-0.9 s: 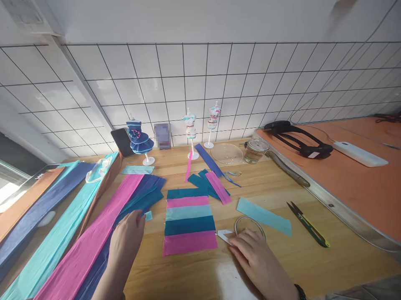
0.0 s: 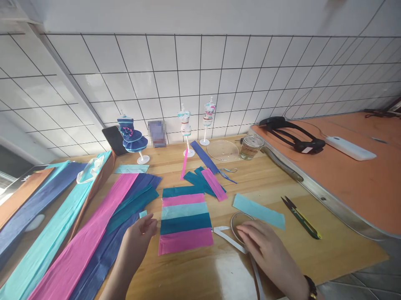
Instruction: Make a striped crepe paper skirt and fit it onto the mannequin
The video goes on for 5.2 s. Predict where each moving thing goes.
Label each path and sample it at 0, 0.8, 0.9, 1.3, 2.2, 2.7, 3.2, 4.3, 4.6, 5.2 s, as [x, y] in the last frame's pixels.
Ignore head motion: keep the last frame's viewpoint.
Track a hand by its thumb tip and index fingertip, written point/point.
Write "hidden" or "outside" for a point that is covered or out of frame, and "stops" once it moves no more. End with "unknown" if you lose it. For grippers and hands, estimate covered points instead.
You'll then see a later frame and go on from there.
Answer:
left hand: [157, 220]/[154, 215] [159, 229]/[157, 225] [157, 230]/[156, 227] [156, 235]/[159, 240] [155, 235]/[159, 244] [154, 235]/[157, 244] [152, 240]/[159, 246] [157, 259]/[160, 253] [158, 249]/[166, 246] [158, 238]/[161, 247]
right hand: [244, 234]/[237, 232] [247, 238]/[240, 234] [246, 238]/[239, 235] [247, 240]/[240, 236] [246, 242]/[239, 238] [246, 242]/[239, 239] [246, 242]/[239, 238] [208, 245]/[207, 253] [205, 237]/[204, 246] [180, 241]/[170, 234]

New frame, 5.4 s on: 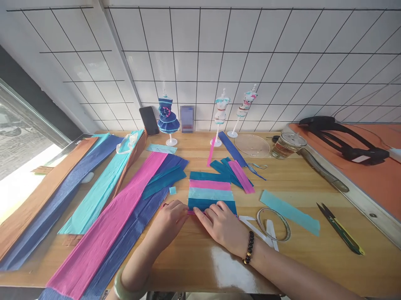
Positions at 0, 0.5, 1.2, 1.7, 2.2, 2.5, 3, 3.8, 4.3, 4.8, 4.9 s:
left hand: [186, 212]/[189, 215] [176, 212]/[184, 218] [173, 208]/[176, 213] [171, 209]/[174, 216] [170, 208]/[174, 215] [170, 208]/[174, 215] [168, 206]/[170, 216] [169, 206]/[174, 210] stops
right hand: [209, 217]/[195, 209] [204, 220]/[191, 211] [190, 211]/[177, 199] [189, 210]/[181, 194] [191, 210]/[182, 195] [191, 212]/[180, 199] [181, 215]/[171, 201] [190, 209]/[172, 198] [189, 208]/[174, 198] [188, 209]/[174, 202] [187, 210]/[173, 204]

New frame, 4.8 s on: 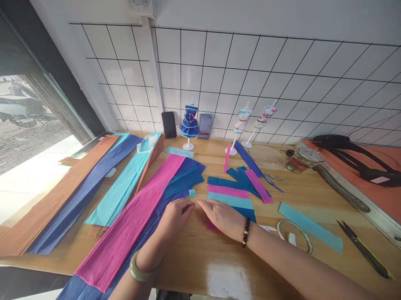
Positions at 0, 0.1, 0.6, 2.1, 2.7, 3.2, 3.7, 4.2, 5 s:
left hand: [191, 206]/[197, 209] [191, 206]/[197, 209] [192, 206]/[197, 209] [191, 206]/[196, 208] [191, 205]/[196, 208] [191, 206]/[196, 207] [191, 205]/[196, 208] [195, 207]/[198, 210] [215, 216]/[216, 221]
right hand: [210, 211]/[196, 204] [209, 212]/[195, 205] [213, 212]/[199, 203] [211, 213]/[200, 212] [210, 214]/[200, 215] [209, 213]/[199, 215] [212, 210]/[203, 206] [241, 234]/[231, 233] [235, 223]/[225, 215]

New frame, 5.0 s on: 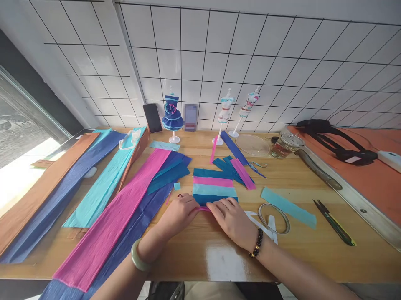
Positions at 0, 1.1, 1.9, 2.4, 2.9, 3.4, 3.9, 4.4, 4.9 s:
striped crepe paper panel: [215, 191] [215, 192] [215, 191] [215, 190] [217, 191] [219, 195] [222, 196] [230, 197] [232, 198]
left hand: [198, 207]/[199, 212] [196, 209]/[197, 213] [194, 207]/[197, 213] [189, 205]/[196, 212] [200, 188]/[203, 205] [215, 201]/[209, 208] [213, 199]/[206, 199] [224, 197]/[210, 192] [227, 197]/[208, 189]
right hand: [217, 212]/[208, 206] [211, 210]/[208, 207] [210, 209]/[211, 214] [212, 209]/[211, 212] [217, 207]/[213, 209] [243, 216]/[238, 212] [263, 217]/[254, 218] [266, 219]/[259, 220] [275, 221]/[266, 220]

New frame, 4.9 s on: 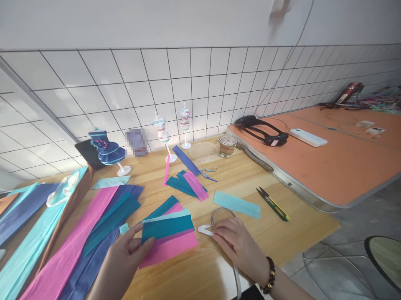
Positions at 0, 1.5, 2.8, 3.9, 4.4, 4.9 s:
striped crepe paper panel: [168, 229] [172, 217] [169, 221] [153, 253] [152, 257] [154, 266]
black and yellow thread snips: [273, 204] [208, 267] [203, 251] hidden [276, 209] [276, 209]
left hand: [157, 234]/[149, 225] [168, 210]/[160, 196] [162, 216]/[149, 203] [135, 271]/[140, 263] [132, 279]/[137, 258] unknown
right hand: [218, 234]/[212, 235] [205, 249]/[197, 265] [204, 235]/[199, 247] unknown

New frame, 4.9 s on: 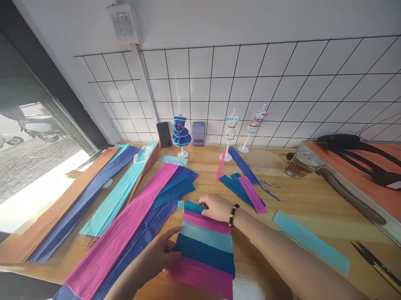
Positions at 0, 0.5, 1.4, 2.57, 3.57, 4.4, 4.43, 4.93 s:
striped crepe paper panel: [206, 246] [211, 218] [211, 211] [216, 226] [207, 230] [196, 205] [197, 205] [205, 213]
right hand: [197, 206]/[196, 202] [228, 201]/[241, 203] [228, 197]/[240, 200] [238, 217]/[247, 221] [320, 263]/[307, 254] [243, 260]/[224, 268] [242, 254]/[220, 263] [231, 205]/[224, 208]

